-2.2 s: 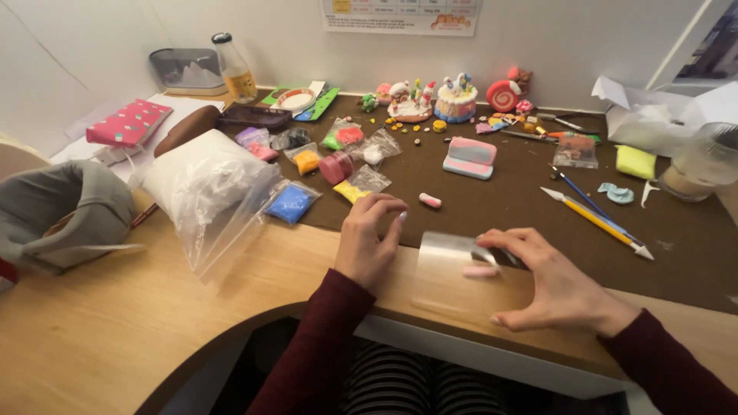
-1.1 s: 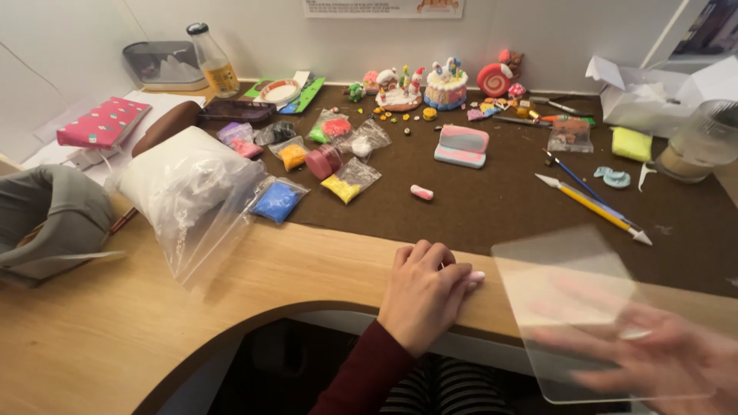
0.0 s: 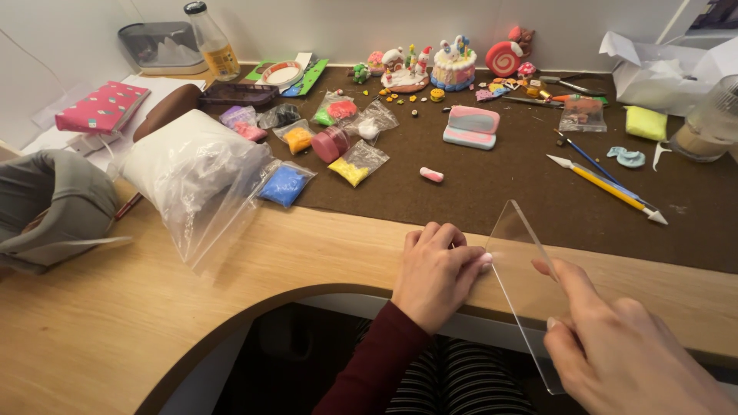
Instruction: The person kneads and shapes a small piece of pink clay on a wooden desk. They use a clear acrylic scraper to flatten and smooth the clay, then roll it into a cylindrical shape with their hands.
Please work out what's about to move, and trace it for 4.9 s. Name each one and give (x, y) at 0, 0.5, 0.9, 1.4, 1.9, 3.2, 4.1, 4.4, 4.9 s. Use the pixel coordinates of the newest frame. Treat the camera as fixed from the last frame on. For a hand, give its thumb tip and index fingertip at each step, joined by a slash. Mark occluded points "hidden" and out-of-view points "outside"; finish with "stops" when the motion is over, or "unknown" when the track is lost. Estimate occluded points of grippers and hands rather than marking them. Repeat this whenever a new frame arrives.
clear acrylic scraper plate: (528, 294) (537, 292) (547, 275) (407, 281) (429, 270) (406, 238) (551, 186) (568, 212) (551, 199)
left hand: (490, 258)/(484, 258) (489, 260)/(482, 258) (460, 244)/(451, 218) (410, 280)/(403, 236) (444, 257)/(404, 189) (410, 202)/(390, 154) (478, 138)/(485, 143) (425, 182)/(433, 162) (422, 174)/(436, 164)
right hand: (560, 325)/(534, 259) (570, 320)/(549, 256) (578, 321)/(573, 239) (449, 370)/(419, 299) (482, 271)/(462, 253) (511, 269)/(502, 227) (593, 206)/(572, 181) (625, 219)/(612, 202) (599, 209)/(584, 189)

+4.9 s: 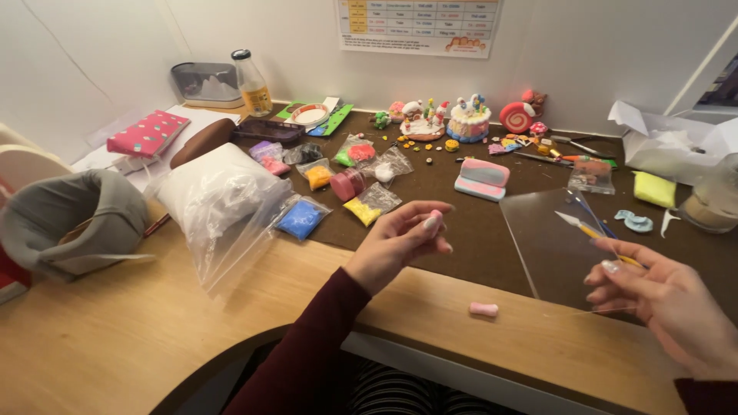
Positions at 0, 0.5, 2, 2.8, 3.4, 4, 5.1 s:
clear acrylic scraper plate: (562, 254) (514, 295) (471, 309) (395, 305) (478, 309) (476, 316) (402, 308)
pink and white marbled clay roll: (434, 218) (390, 290) (385, 281) (391, 279) (388, 285) (392, 291) (394, 291)
left hand: (435, 220)/(449, 211) (396, 294)/(399, 272) (381, 315)/(375, 272) (392, 303)/(388, 273) (388, 286)/(386, 271) (390, 286)/(398, 280) (396, 294)/(394, 292)
right hand: (609, 268)/(594, 246) (578, 295)/(563, 274) (500, 330)/(526, 270) (432, 325)/(422, 260) (521, 324)/(529, 256) (516, 334)/(526, 266) (441, 337)/(426, 274)

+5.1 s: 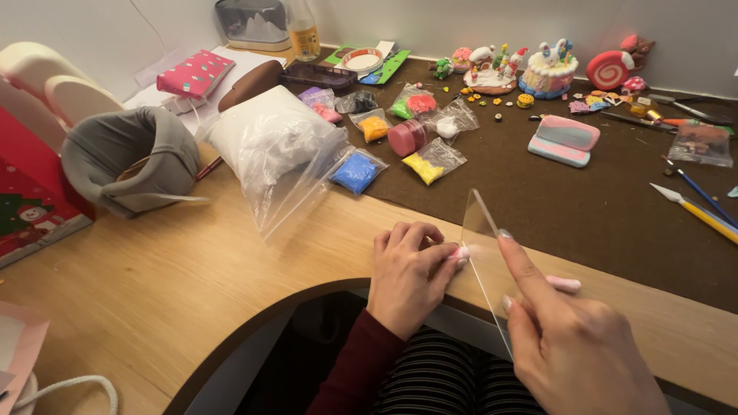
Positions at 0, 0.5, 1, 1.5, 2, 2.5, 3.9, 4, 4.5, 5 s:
clear acrylic scraper plate: (489, 271) (603, 270) (689, 270) (678, 268) (703, 282) (678, 260) stops
pink and white marbled clay roll: (460, 252) (459, 244) (488, 238) (480, 259) (468, 256) (471, 251) (487, 253) (489, 254) (492, 255) (497, 257)
left hand: (463, 256)/(459, 254) (461, 244)/(466, 238) (473, 225)/(505, 219) (485, 256)/(482, 251) (472, 288)/(445, 245) (460, 278)/(444, 229) (484, 299)/(478, 243) (489, 294)/(484, 243) (491, 298)/(490, 245) (497, 299)/(493, 246)

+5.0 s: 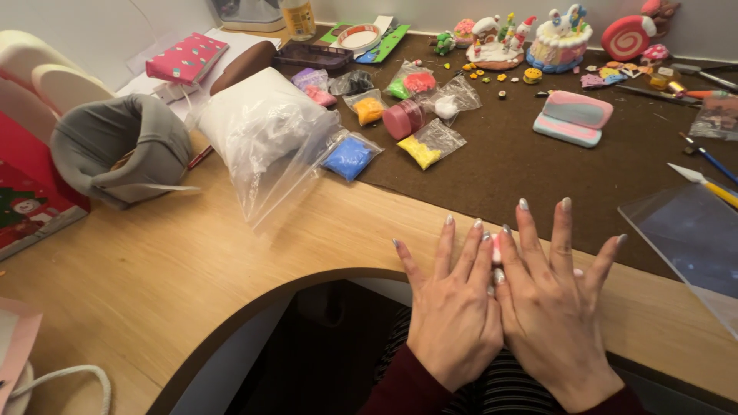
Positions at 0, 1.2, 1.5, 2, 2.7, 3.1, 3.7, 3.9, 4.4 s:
left hand: (496, 291)/(493, 235) (493, 282)/(486, 228) (493, 282)/(484, 229) (496, 304)/(489, 234) (498, 298)/(492, 233) (502, 302)/(493, 230) (505, 308)/(498, 240) (507, 308)/(494, 241) (500, 307)/(488, 239)

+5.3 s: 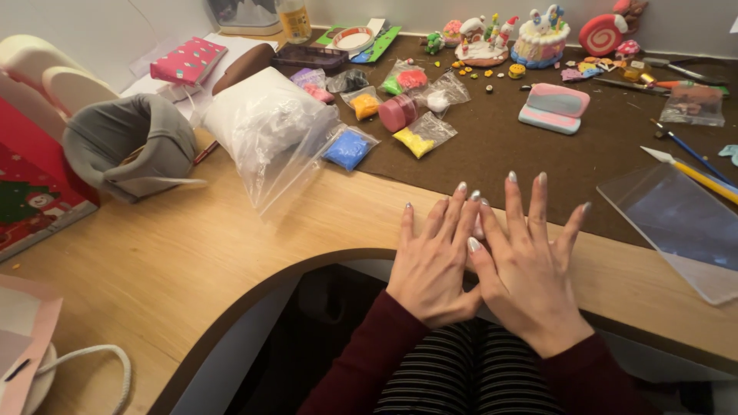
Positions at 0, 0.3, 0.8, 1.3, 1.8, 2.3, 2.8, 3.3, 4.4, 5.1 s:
left hand: (494, 277)/(474, 199) (504, 284)/(480, 217) (507, 283)/(473, 214) (504, 287)/(481, 213) (502, 284)/(484, 214) (497, 284)/(481, 214) (501, 283)/(484, 210) (500, 276)/(483, 214) (494, 272)/(483, 218) (519, 292)/(476, 212)
right hand: (477, 247)/(482, 201) (526, 250)/(483, 202) (515, 245)/(505, 195) (482, 258)/(492, 213) (479, 261)/(500, 220) (469, 261)/(501, 214) (463, 255)/(493, 208) (465, 254)/(496, 211) (467, 258)/(495, 217) (552, 261)/(549, 238)

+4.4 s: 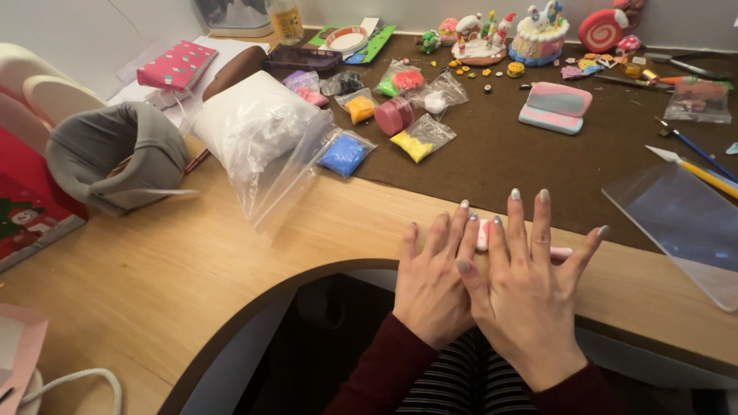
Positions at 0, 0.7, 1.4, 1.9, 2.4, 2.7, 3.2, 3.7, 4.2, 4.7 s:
clear acrylic scraper plate: (680, 227) (680, 227) (697, 223) (718, 225) (732, 226) (615, 251) (520, 201) (498, 212) (475, 210) (470, 214)
yellow sculpting tool with white tips: (707, 180) (707, 180) (707, 180) (696, 184) (686, 188) stops
left hand: (490, 275)/(478, 220) (516, 296)/(470, 214) (522, 294)/(492, 214) (520, 295)/(485, 213) (516, 304)/(485, 214) (507, 303)/(481, 213) (533, 254)/(522, 210) (512, 271)/(487, 214) (534, 305)/(479, 214) (531, 303)/(488, 215)
right hand: (462, 263)/(490, 218) (549, 263)/(545, 238) (669, 248)/(737, 204) unknown

